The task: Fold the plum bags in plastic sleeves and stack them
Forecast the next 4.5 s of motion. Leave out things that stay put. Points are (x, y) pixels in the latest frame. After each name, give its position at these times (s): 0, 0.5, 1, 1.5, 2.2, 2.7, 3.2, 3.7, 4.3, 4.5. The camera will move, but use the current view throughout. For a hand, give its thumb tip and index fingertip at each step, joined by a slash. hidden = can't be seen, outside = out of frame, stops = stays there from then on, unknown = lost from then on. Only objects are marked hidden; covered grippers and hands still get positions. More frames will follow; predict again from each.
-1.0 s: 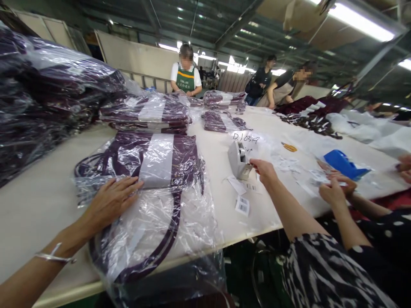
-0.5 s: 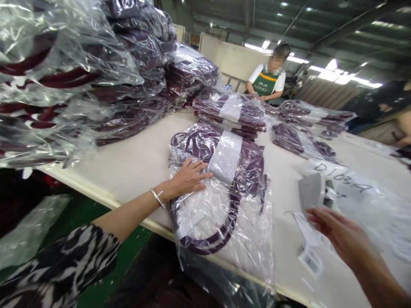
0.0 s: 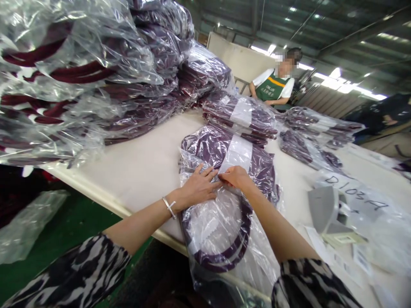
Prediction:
plum handbag in clear plastic sleeve: (230, 187) (232, 177) (219, 191) (219, 191) (242, 213) (234, 195) (231, 185) stops
left hand: (216, 195)/(223, 182) (216, 196)/(222, 183) (177, 193)/(182, 169) (96, 211)/(113, 183) outside/(257, 272) (238, 272)/(236, 248) (213, 234)/(215, 213) (227, 176)/(226, 175) (221, 175)/(220, 177) (222, 176)/(220, 177)

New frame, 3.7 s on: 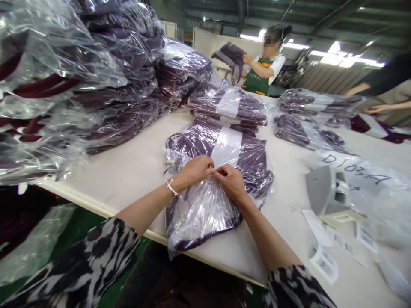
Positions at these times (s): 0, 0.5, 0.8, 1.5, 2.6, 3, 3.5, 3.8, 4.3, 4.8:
right hand: (214, 172)/(216, 174) (233, 188)/(234, 178) (273, 201)/(271, 188) (354, 196)/(357, 201) unknown

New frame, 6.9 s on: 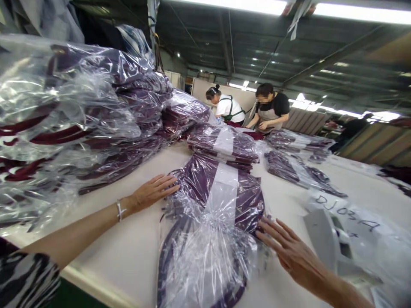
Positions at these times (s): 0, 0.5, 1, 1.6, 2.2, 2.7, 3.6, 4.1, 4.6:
plum handbag in clear plastic sleeve: (215, 218) (222, 195) (221, 133) (218, 147) (220, 138) (223, 136) stops
plum handbag in clear plastic sleeve: (301, 173) (301, 173) (301, 173) (301, 173) (301, 173) (301, 173) (299, 171) (320, 158) (381, 123)
left hand: (161, 189)/(178, 188) (181, 170)/(187, 166) (207, 100)/(199, 96) (197, 158)/(208, 156) (204, 141)/(212, 141) (204, 137)/(212, 137) (222, 188)/(227, 181) (221, 187)/(224, 183) (232, 194)/(233, 193)
right hand: (276, 238)/(256, 227) (269, 202)/(265, 196) (259, 123)/(268, 119) (241, 173)/(234, 163) (247, 153)/(240, 147) (246, 153)/(241, 145) (283, 162)/(277, 165) (319, 144)/(324, 142) outside

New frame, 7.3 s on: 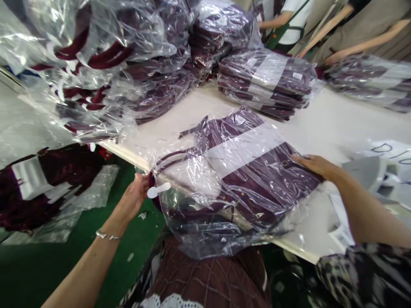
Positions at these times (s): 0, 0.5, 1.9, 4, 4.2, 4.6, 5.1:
plum handbag in clear plastic sleeve: (231, 175) (227, 165) (225, 177) (237, 181) (237, 176) (238, 170) (239, 167)
left hand: (146, 173)/(155, 177) (160, 178)/(153, 173) (180, 234)/(174, 241) unknown
right hand: (290, 157)/(294, 166) (281, 137)/(297, 139) (223, 203)/(216, 195) (160, 279)/(169, 265) (176, 297)/(177, 273) (215, 161)/(213, 147) (232, 156)/(233, 143)

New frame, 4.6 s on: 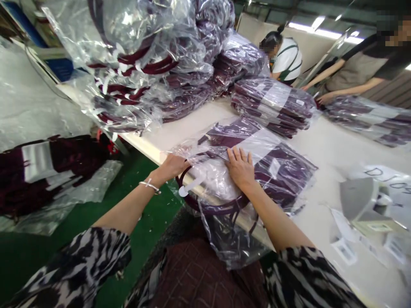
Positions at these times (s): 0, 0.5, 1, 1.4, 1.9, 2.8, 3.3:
plum handbag in clear plastic sleeve: (247, 171) (249, 168) (247, 172) (254, 167) (254, 170) (247, 166) (254, 161)
left hand: (194, 163)/(194, 160) (198, 182)/(202, 169) (218, 199)/(215, 191) (223, 183)/(220, 185) (173, 161)/(159, 142) (163, 146)/(163, 142) (195, 157)/(197, 150)
right hand: (225, 162)/(225, 149) (241, 159)/(243, 149) (236, 197)/(236, 196) (246, 197)/(245, 198) (217, 209)/(220, 208) (206, 211)/(208, 210) (260, 158)/(265, 146)

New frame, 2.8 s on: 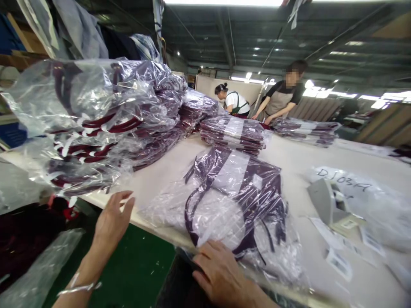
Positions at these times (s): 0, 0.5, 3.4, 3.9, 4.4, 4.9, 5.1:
plum handbag in clear plastic sleeve: (228, 198) (232, 193) (246, 203) (246, 205) (229, 197) (229, 197) (218, 193)
left hand: (136, 200)/(136, 195) (175, 202)/(177, 192) (274, 299)/(287, 272) (186, 216)/(187, 218) (167, 216)/(172, 213) (170, 202)/(173, 200) (167, 200)/(170, 199)
right hand: (195, 272)/(197, 270) (236, 189)/(238, 175) (287, 217)/(291, 215) (243, 302)/(231, 283) (188, 224)/(188, 231) (205, 200)/(204, 201) unknown

